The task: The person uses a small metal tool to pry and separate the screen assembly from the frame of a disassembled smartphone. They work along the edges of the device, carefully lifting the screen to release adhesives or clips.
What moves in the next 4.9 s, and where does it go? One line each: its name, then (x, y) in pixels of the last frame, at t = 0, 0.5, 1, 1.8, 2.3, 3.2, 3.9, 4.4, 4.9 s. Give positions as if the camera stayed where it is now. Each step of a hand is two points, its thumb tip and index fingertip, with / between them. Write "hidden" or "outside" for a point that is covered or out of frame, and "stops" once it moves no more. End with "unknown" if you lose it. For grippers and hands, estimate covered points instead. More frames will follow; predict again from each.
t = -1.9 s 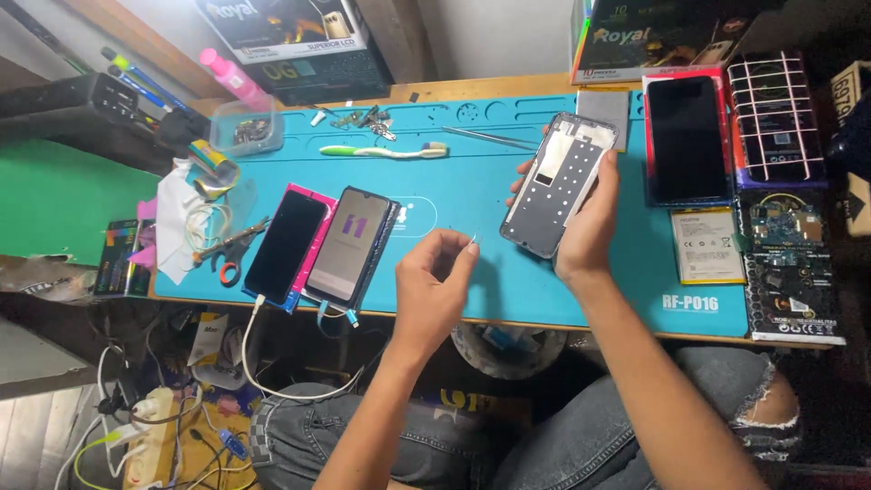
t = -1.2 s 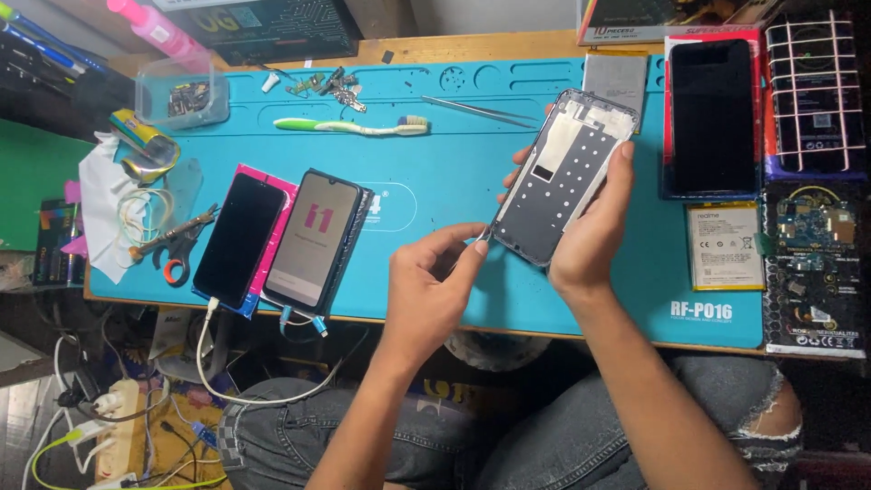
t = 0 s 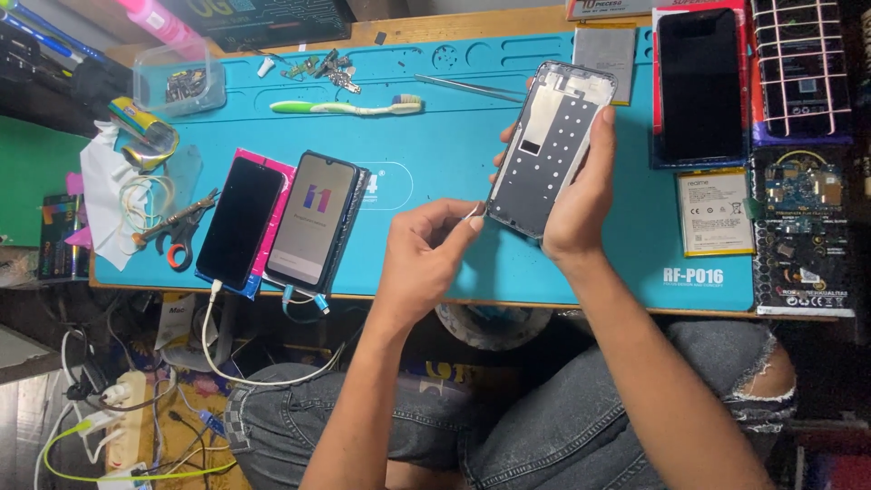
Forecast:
black and silver phone frame: (550, 150) (544, 152) (548, 151) (535, 157) (545, 151) (546, 154) (555, 148) (551, 152) (566, 143)
left hand: (480, 220)/(490, 209) (484, 214)/(486, 227) (486, 215)/(489, 218) (483, 212)/(480, 233) (487, 216)/(488, 219) (490, 216)/(485, 221) (487, 218)/(493, 204) (488, 212)/(491, 216) (480, 217)/(487, 205)
right hand: (607, 108)/(528, 103) (598, 106)/(508, 92) (609, 107)/(522, 90) (588, 107)/(504, 133) (601, 109)/(516, 118) (600, 110)/(517, 120) (617, 110)/(528, 115) (607, 112)/(522, 117) (628, 118)/(542, 108)

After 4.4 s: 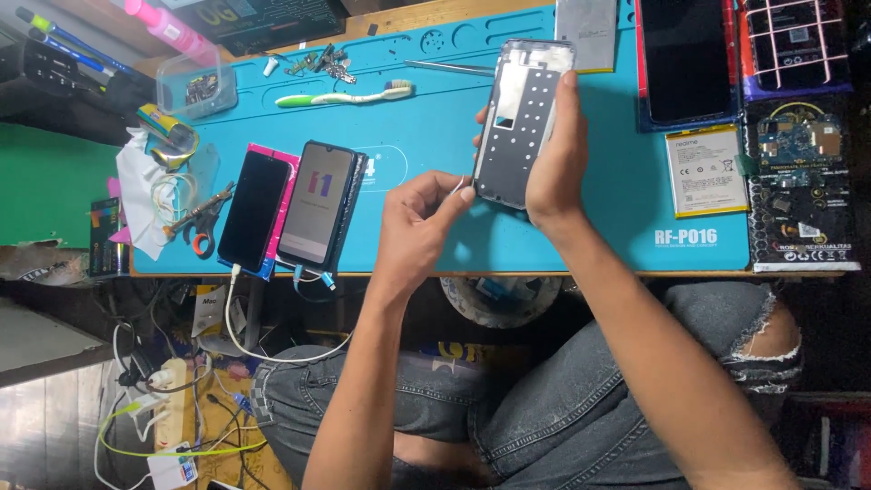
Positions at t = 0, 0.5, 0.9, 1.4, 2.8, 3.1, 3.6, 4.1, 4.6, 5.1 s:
black and silver phone frame: (524, 124) (537, 114) (536, 114) (538, 115) (547, 113) (541, 123) (614, 134) (625, 146) (628, 133) (623, 112)
small metal pry tool: (457, 186) (461, 190) (459, 184) (464, 184) (465, 179) (469, 179) (504, 185) (513, 179) (502, 179) (506, 183)
left hand: (470, 187)/(475, 192) (464, 192)/(472, 182) (465, 187)/(477, 179) (469, 186)/(478, 175) (470, 181)/(481, 176) (475, 182)/(483, 176) (510, 189)/(521, 172) (522, 181)/(529, 169) (511, 182)/(519, 164) (512, 189)/(518, 164)
right hand: (571, 79)/(496, 93) (591, 84)/(513, 82) (587, 96)/(504, 97) (587, 102)/(508, 98) (601, 107)/(532, 57) (581, 144)/(521, 68) (686, 172)/(615, 68) (690, 196)/(629, 80) (720, 149)/(625, 59) (723, 101)/(609, 41)

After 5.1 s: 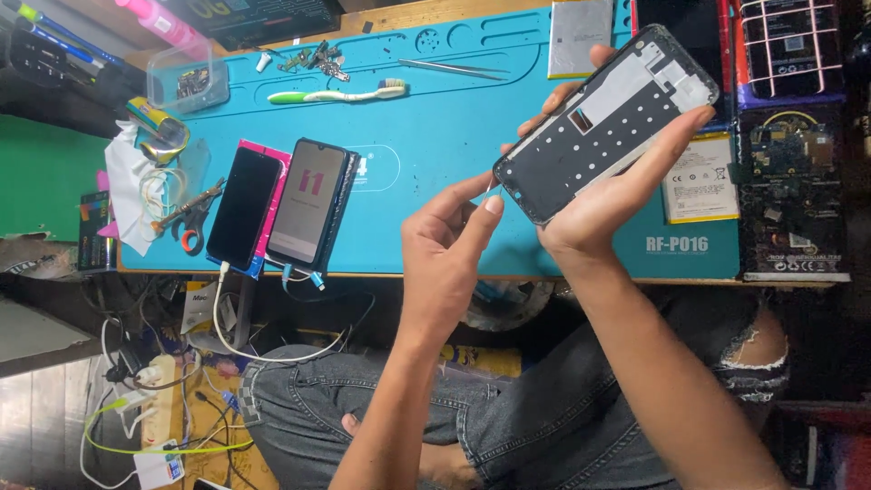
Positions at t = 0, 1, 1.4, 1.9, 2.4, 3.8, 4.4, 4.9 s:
black and silver phone frame: (604, 125) (597, 125) (592, 126) (550, 123) (617, 155) (496, 181) stops
small metal pry tool: (489, 192) (484, 191) (484, 201) (422, 222) (409, 229) (408, 223) stops
left hand: (494, 199)/(502, 173) (495, 202)/(501, 175) (495, 204)/(500, 176) (432, 226)/(439, 210) (414, 236)/(416, 218) (409, 224)/(412, 230) stops
right hand: (702, 119)/(593, 53) (689, 106)/(579, 59) (685, 105)/(572, 60) (562, 99)/(566, 85) (611, 131)/(644, 66) (496, 140)/(528, 123) (494, 142)/(518, 128) (492, 139)/(513, 129)

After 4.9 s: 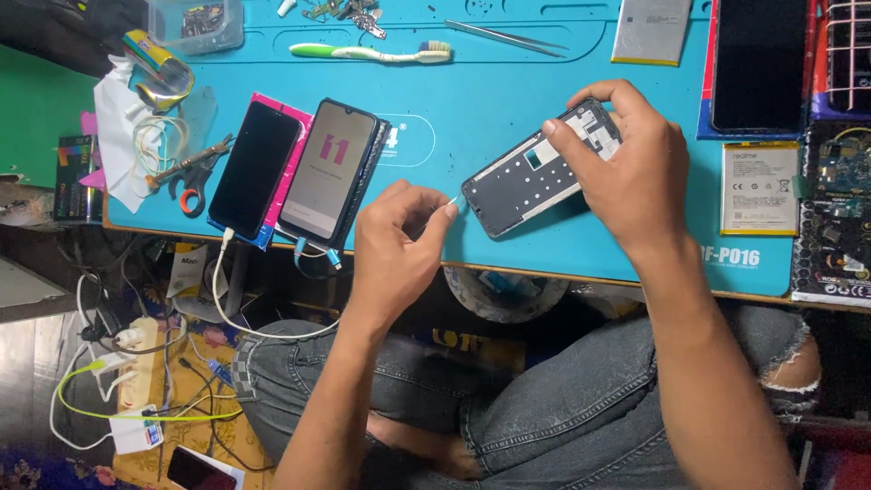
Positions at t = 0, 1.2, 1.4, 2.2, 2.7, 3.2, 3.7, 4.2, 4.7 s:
black and silver phone frame: (543, 169) (542, 176) (541, 175) (540, 172) (540, 171) (535, 175) (539, 156) (537, 145) (524, 151)
small metal pry tool: (448, 206) (447, 217) (444, 217) (447, 199) (449, 194) (447, 194) (464, 213) (474, 225) (470, 230)
left hand: (450, 206)/(454, 215) (453, 208)/(454, 214) (454, 204)/(454, 210) (452, 198)/(450, 212) (455, 193)/(452, 210) (451, 194)/(448, 209) (463, 219)/(469, 226) (473, 234)/(474, 241) (469, 233)/(471, 244)
right hand: (550, 124)/(574, 115) (560, 138)/(574, 127) (562, 137)/(578, 129) (552, 131)/(574, 124) (553, 129)/(573, 124) (544, 131)/(565, 123) (546, 142)/(596, 64) (524, 146)/(574, 65) (513, 152)/(565, 71)

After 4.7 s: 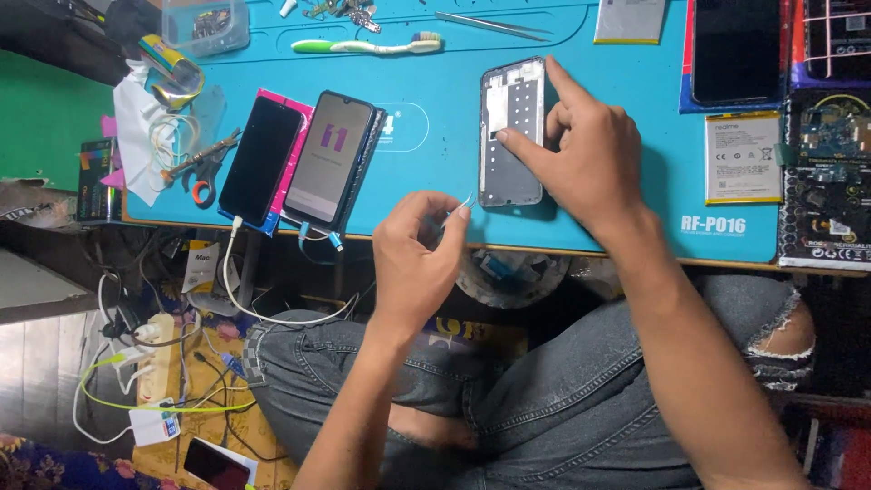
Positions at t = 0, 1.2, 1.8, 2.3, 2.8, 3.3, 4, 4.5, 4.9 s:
small metal pry tool: (461, 206) (465, 213) (468, 209) (470, 185) (471, 183) (469, 182) (466, 185) (467, 185) (468, 173)
left hand: (461, 208)/(463, 220) (468, 213)/(467, 228) (470, 210)/(468, 229) (473, 185)/(470, 201) (477, 182)/(471, 200) (472, 183)/(469, 204) (471, 185)/(467, 204) (470, 185)/(466, 199) (470, 174)/(465, 187)

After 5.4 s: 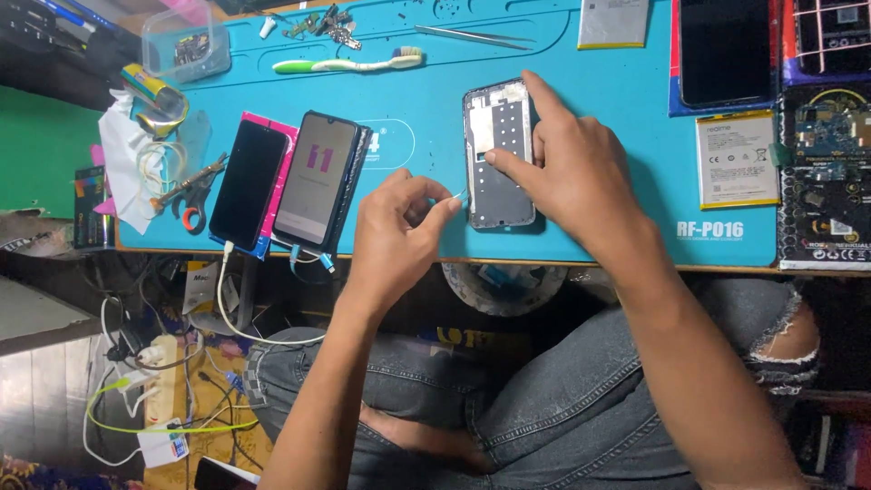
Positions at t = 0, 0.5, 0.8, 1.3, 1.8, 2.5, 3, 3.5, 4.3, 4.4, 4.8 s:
small metal pry tool: (455, 197) (454, 191) (455, 191) (455, 189) (456, 215) (457, 204) (460, 205) (458, 178) (459, 157) (461, 171) (460, 157)
left hand: (456, 200)/(452, 209) (456, 192)/(451, 202) (456, 193)/(452, 207) (457, 192)/(453, 206) (459, 215)/(458, 229) (461, 200)/(458, 223) (463, 206)/(457, 226) (460, 180)/(457, 198) (463, 156)/(459, 178) (462, 172)/(459, 195) (462, 155)/(460, 180)

